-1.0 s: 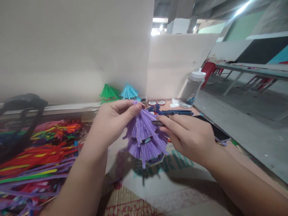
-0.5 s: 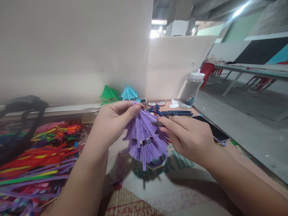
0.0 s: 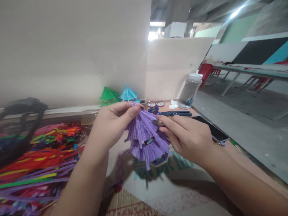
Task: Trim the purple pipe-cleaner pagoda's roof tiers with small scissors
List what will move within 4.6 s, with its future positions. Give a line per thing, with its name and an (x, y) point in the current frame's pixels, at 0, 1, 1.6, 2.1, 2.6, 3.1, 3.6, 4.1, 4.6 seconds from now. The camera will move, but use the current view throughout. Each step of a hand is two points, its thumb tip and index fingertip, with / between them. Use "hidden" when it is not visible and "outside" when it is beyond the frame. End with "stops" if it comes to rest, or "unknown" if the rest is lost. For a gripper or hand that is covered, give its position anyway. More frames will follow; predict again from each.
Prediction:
right hand: (162, 129)/(158, 118) (163, 129)/(159, 118) (166, 131)/(161, 119) (164, 130)/(160, 120) (164, 130)/(160, 119) (166, 130)/(162, 120) (164, 129)/(160, 120) (166, 133)/(164, 123) (164, 132)/(161, 124)

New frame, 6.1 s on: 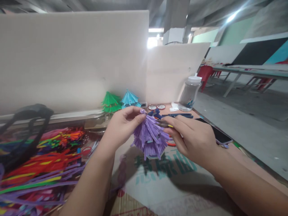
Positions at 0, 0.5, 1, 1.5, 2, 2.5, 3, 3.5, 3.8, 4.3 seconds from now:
purple pipe-cleaner pagoda: (150, 136) (156, 130) (162, 126) (164, 125) (164, 127) (165, 127) (164, 129) stops
small metal scissors: (162, 124) (166, 123) (168, 123) (167, 124) (168, 124) stops
left hand: (147, 115)/(146, 115) (147, 112)/(145, 115) (152, 116)/(150, 117) (154, 118)/(153, 120) stops
right hand: (167, 129)/(163, 120) (169, 130)/(167, 120) (171, 129)/(168, 120) (173, 129)/(168, 122) (174, 130)/(170, 123) (172, 131)/(168, 122) (174, 130)/(169, 123) (172, 132)/(168, 122) (173, 132)/(168, 124) (173, 132)/(168, 125)

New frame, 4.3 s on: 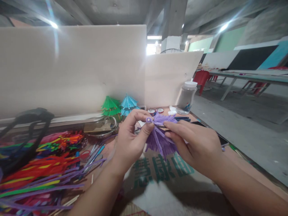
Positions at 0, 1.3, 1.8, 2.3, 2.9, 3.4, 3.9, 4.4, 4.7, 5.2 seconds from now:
purple pipe-cleaner pagoda: (160, 133) (154, 137) (154, 139) (154, 140) (152, 141) (153, 141) (150, 149) (144, 142) (147, 141) (148, 144)
small metal scissors: (164, 128) (167, 129) (161, 128) (162, 129) (165, 123) (171, 121) (165, 125) (166, 127) (164, 127) (162, 130)
left hand: (152, 122)/(150, 123) (147, 116)/(147, 116) (148, 117)/(148, 117) (148, 118)/(148, 119) (151, 122)/(153, 123) (156, 123)/(158, 125) (152, 118)/(155, 120) (147, 122)/(150, 121) (146, 120)/(150, 120) (144, 115)/(148, 115)
right hand: (168, 134)/(164, 128) (167, 134)/(162, 121) (165, 133)/(159, 124) (164, 135)/(159, 124) (168, 128)/(166, 119) (172, 126)/(169, 116) (168, 130)/(166, 121) (167, 132)/(166, 123) (166, 131)/(162, 118) (166, 137)/(161, 128)

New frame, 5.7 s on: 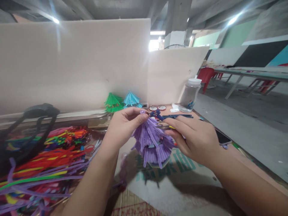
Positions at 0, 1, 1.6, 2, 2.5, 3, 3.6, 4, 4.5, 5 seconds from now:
purple pipe-cleaner pagoda: (151, 140) (154, 144) (155, 146) (154, 146) (154, 145) (154, 145) (153, 146) (155, 149) stops
left hand: (150, 114)/(147, 114) (155, 119)/(152, 119) (158, 121)/(155, 121) (157, 120)/(154, 121) (156, 119)/(154, 120) (156, 120)/(153, 120) (156, 120)/(154, 120) (157, 121)/(156, 122) stops

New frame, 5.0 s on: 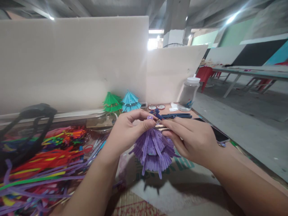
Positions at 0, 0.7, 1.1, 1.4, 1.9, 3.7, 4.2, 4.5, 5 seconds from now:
purple pipe-cleaner pagoda: (153, 148) (144, 138) (141, 138) (141, 138) (140, 137) (139, 151) (141, 155) stops
small metal scissors: (162, 127) (162, 124) (159, 123) (164, 127) (169, 132) (161, 152) (161, 152) (163, 152) (163, 150)
left hand: (157, 120)/(155, 122) (151, 118)/(149, 120) (126, 110)/(126, 106) (126, 140)/(125, 133) (141, 146)/(139, 138) (138, 173)/(137, 156) (142, 176)/(141, 158) stops
right hand: (165, 133)/(161, 124) (166, 129)/(164, 118) (162, 127)/(158, 119) (163, 125)/(162, 117) (169, 134)/(166, 127) (165, 162)/(161, 150) (165, 161)/(159, 149) (167, 162)/(161, 150) (167, 161)/(162, 147)

